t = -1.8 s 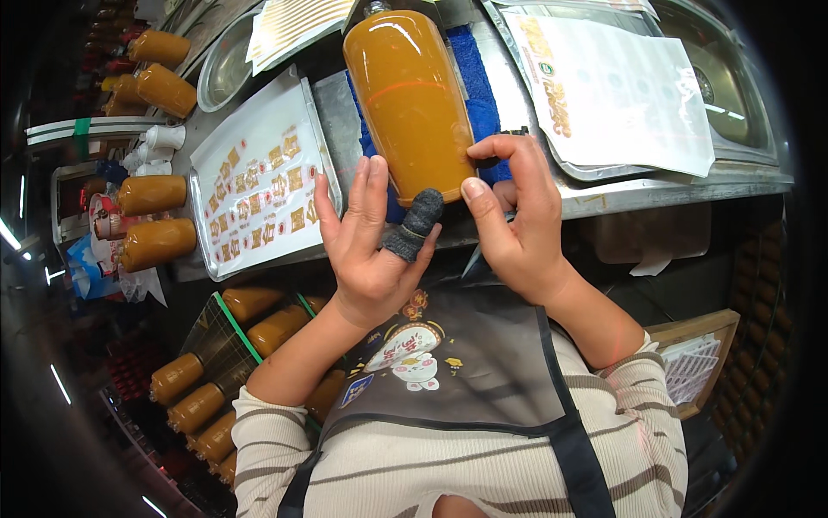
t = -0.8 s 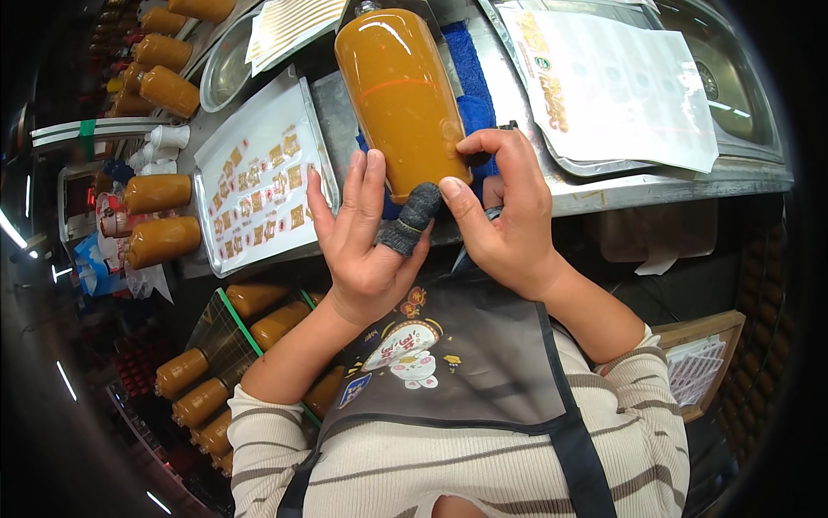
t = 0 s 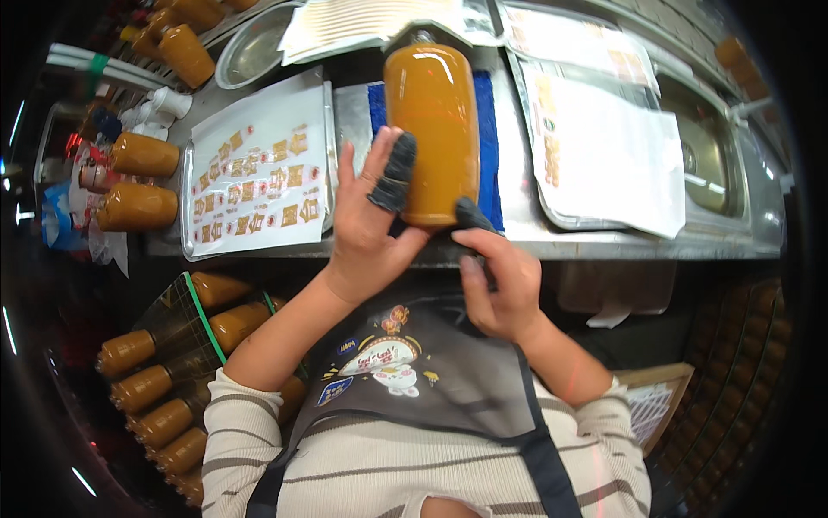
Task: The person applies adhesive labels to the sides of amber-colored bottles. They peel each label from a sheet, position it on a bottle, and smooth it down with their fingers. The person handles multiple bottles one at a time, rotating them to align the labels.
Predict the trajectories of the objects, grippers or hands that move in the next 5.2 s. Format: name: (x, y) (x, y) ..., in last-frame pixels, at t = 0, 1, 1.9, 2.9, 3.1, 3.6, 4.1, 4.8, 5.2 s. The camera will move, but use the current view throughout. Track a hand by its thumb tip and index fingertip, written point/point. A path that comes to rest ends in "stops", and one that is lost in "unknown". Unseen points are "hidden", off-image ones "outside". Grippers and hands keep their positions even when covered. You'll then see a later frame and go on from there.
amber bottle: (432, 129) (445, 133) stops
square gold label: hidden hidden (560, 20) (449, 106) (458, 110) stops
dark blue squeegee: (484, 269) (569, 127) (586, 51) (526, 127) (521, 140) (515, 214) stops
left hand: (427, 219)/(414, 146) (450, 223)/(422, 132) (453, 233)/(401, 126) (445, 150)/(404, 107) (448, 148)/(417, 109) (444, 150)/(417, 106) (440, 153)/(414, 111) (443, 155)/(414, 104) (443, 154)/(412, 103)
right hand: (468, 255)/(461, 232) (552, 72)/(552, 67) (563, 6)/(566, 7) (450, 84)/(436, 62) (480, 76)/(481, 56) (468, 143)/(505, 96) (466, 149)/(505, 95) (467, 148)/(505, 92) (472, 145)/(506, 96)

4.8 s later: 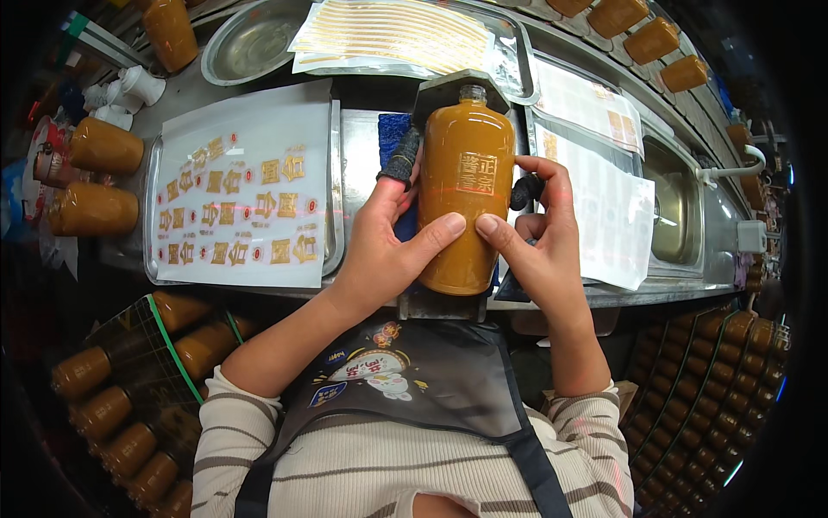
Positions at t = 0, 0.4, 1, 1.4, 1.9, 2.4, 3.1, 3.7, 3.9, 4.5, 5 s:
amber bottle: (466, 194) (464, 195) (464, 194) (466, 194) (468, 200) (468, 196) (461, 199) (473, 191) (489, 167) (198, 490) outside
square gold label: (476, 176) (477, 177) (477, 180) (483, 181) (484, 181) (480, 176) (484, 170) (487, 165) (500, 136) (184, 476) hidden
dark blue squeegee: (512, 284) (509, 281) (514, 228) (467, 276) (496, 156) (541, 153) (472, 169) (584, 279) hidden hidden hidden
left hand: (459, 221)/(428, 154) (460, 220)/(427, 152) (471, 230)/(439, 169) (428, 212)/(424, 151) (438, 195)/(444, 172) (453, 226)/(444, 178) (410, 202)/(396, 204) (485, 94)/(472, 94) (500, 67)/(473, 64) (181, 489)/(167, 484) outside
right hand: (482, 217)/(520, 161) (486, 214)/(518, 164) (510, 218)/(525, 187) (486, 256)/(472, 247) (492, 208)/(482, 193) (531, 162)/(548, 148) (494, 181)/(487, 173) (569, 235)/(568, 207) (478, 250)/(514, 180) (334, 307)/(231, 285) (271, 257)/(219, 212)

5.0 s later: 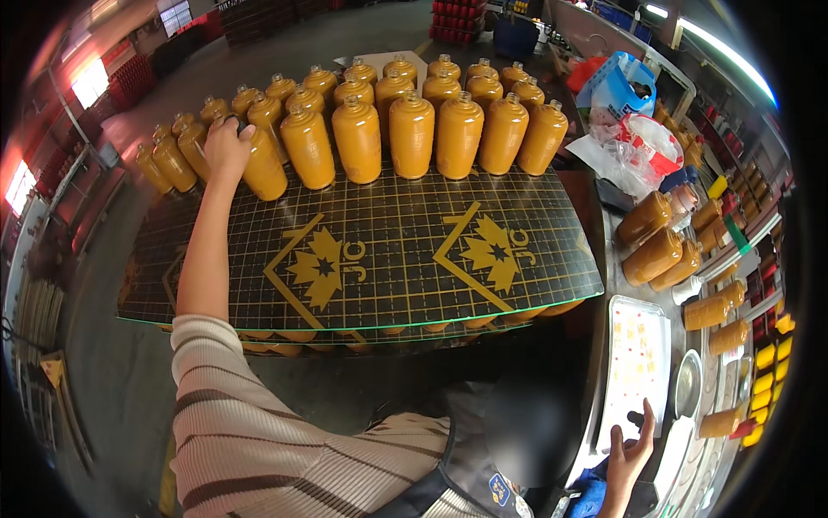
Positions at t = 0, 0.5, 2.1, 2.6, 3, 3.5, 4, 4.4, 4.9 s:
amber bottle: (706, 312) (706, 312) (654, 443) (611, 512) (607, 514) (601, 517) outside (637, 503) (637, 503)
long gold character label with red logo: hidden hidden hidden (665, 377) (665, 377) (665, 377) (669, 371) (675, 367) (677, 364)
dark blue squeegee: hidden hidden hidden hidden hidden hidden hidden outside (610, 445)
left hand: (252, 127)/(237, 131) (254, 113)/(243, 111) (697, 453)/(700, 424) outside/(628, 494) outside/(632, 489) (645, 364)/(661, 349) (651, 365)/(652, 355) (661, 359)/(662, 358) (668, 354)/(668, 350)
right hand: (619, 428)/(649, 401) (616, 440)/(640, 415) (600, 479)/(655, 469) outside outside outside outside (639, 513)/(658, 498) (628, 415)/(628, 396)

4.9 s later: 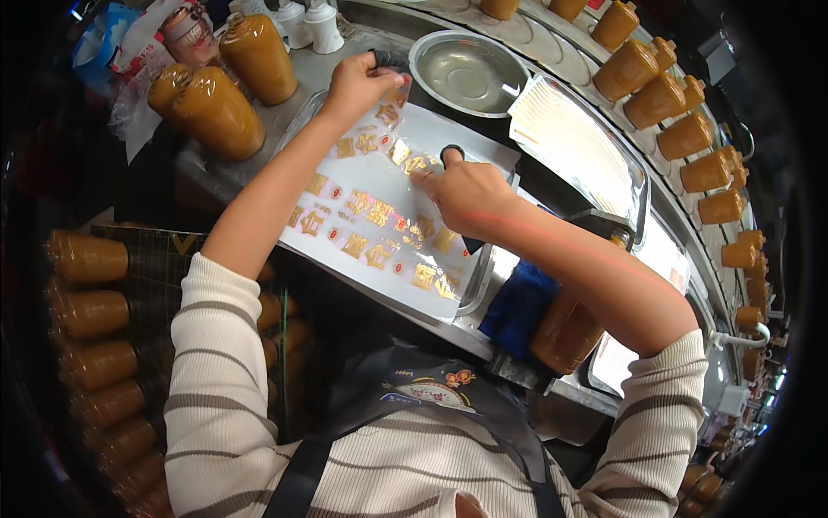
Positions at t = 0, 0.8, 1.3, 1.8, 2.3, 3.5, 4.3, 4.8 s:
amber bottle: (573, 321) (573, 321) (573, 321) (573, 321) (579, 293) (588, 296) (589, 300) (589, 303)
long gold character label with red logo: (391, 109) (421, 165) (430, 160) (587, 240) (610, 290) (590, 283) stops
dark blue squeegee: (474, 242) hidden hidden (611, 354) (562, 356) (573, 359) (575, 371) (571, 370)
left hand: (399, 82)/(396, 76) (419, 134)/(415, 128) (425, 136)/(423, 127) (529, 225)/(548, 201) (602, 256)/(606, 241) (571, 307)/(557, 267) (572, 314)/(555, 277) (580, 316)/(559, 280)
right hand: (445, 199)/(420, 180) (489, 221)/(463, 214) (478, 227)/(466, 208) (623, 305)/(623, 283) (578, 308)/(594, 280) (580, 312)/(600, 267) (583, 323)/(608, 275) (583, 314)/(621, 272)

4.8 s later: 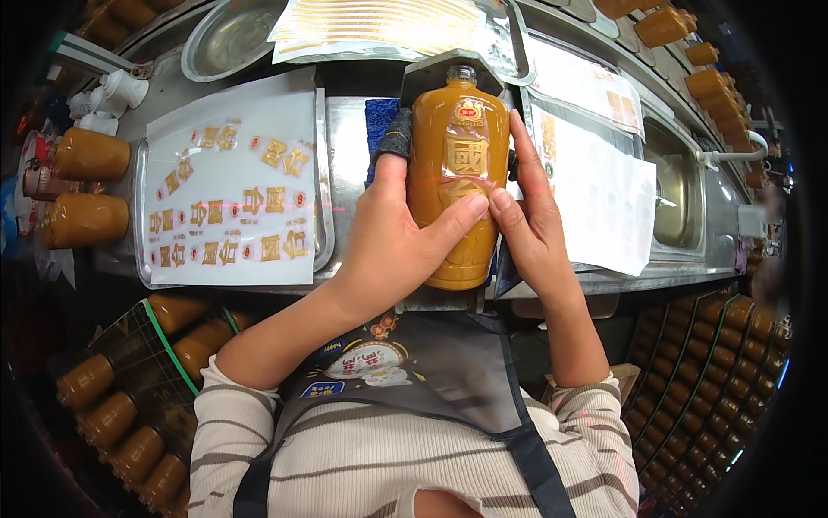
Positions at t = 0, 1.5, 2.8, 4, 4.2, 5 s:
long gold character label with red logo: (464, 158) (473, 165) (474, 174) stops
dark blue squeegee: (507, 269) hidden (508, 251) (526, 209) (528, 216) (517, 206)
left hand: (477, 200)/(432, 165) (465, 209)/(429, 159) (459, 160)/(438, 125) (469, 111)/(455, 103) (483, 101)/(456, 105) (475, 110)/(452, 97)

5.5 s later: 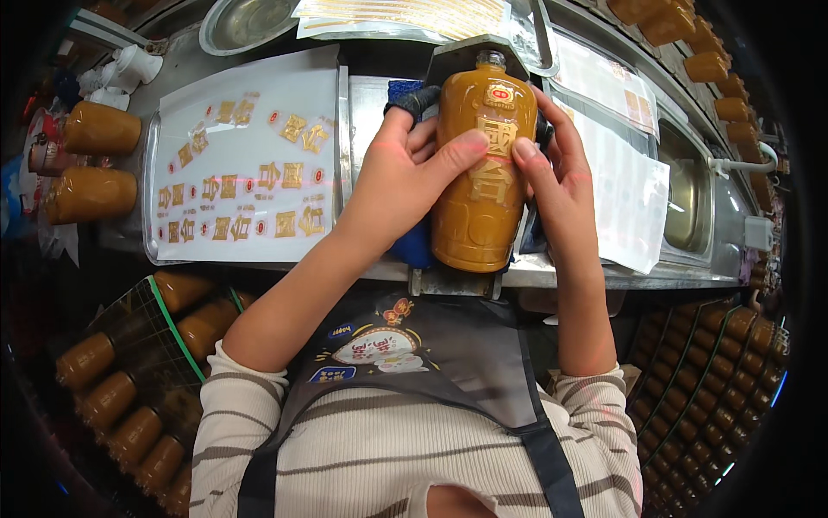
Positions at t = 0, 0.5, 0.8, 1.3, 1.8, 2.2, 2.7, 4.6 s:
long gold character label with red logo: (494, 142) (493, 144) (494, 145) (497, 146) (503, 157) (492, 148) (483, 143) (485, 146)
dark blue squeegee: (532, 233) (530, 259) (530, 261) (573, 175) (533, 128) (504, 106) (526, 231) (506, 254)
left hand: (484, 139)/(448, 122) (482, 173)/(443, 143) (482, 174)/(446, 140) (497, 206)/(441, 158) (502, 212)/(448, 179) (475, 199)/(438, 142) (474, 183)/(445, 128) (446, 167)/(408, 161)
right hand: (513, 147)/(530, 101) (511, 180)/(534, 120) (510, 184)/(539, 118) (580, 160)/(585, 135) (538, 103)/(544, 74) (510, 159)/(501, 126) (520, 234)/(540, 215) (498, 186)/(531, 164)

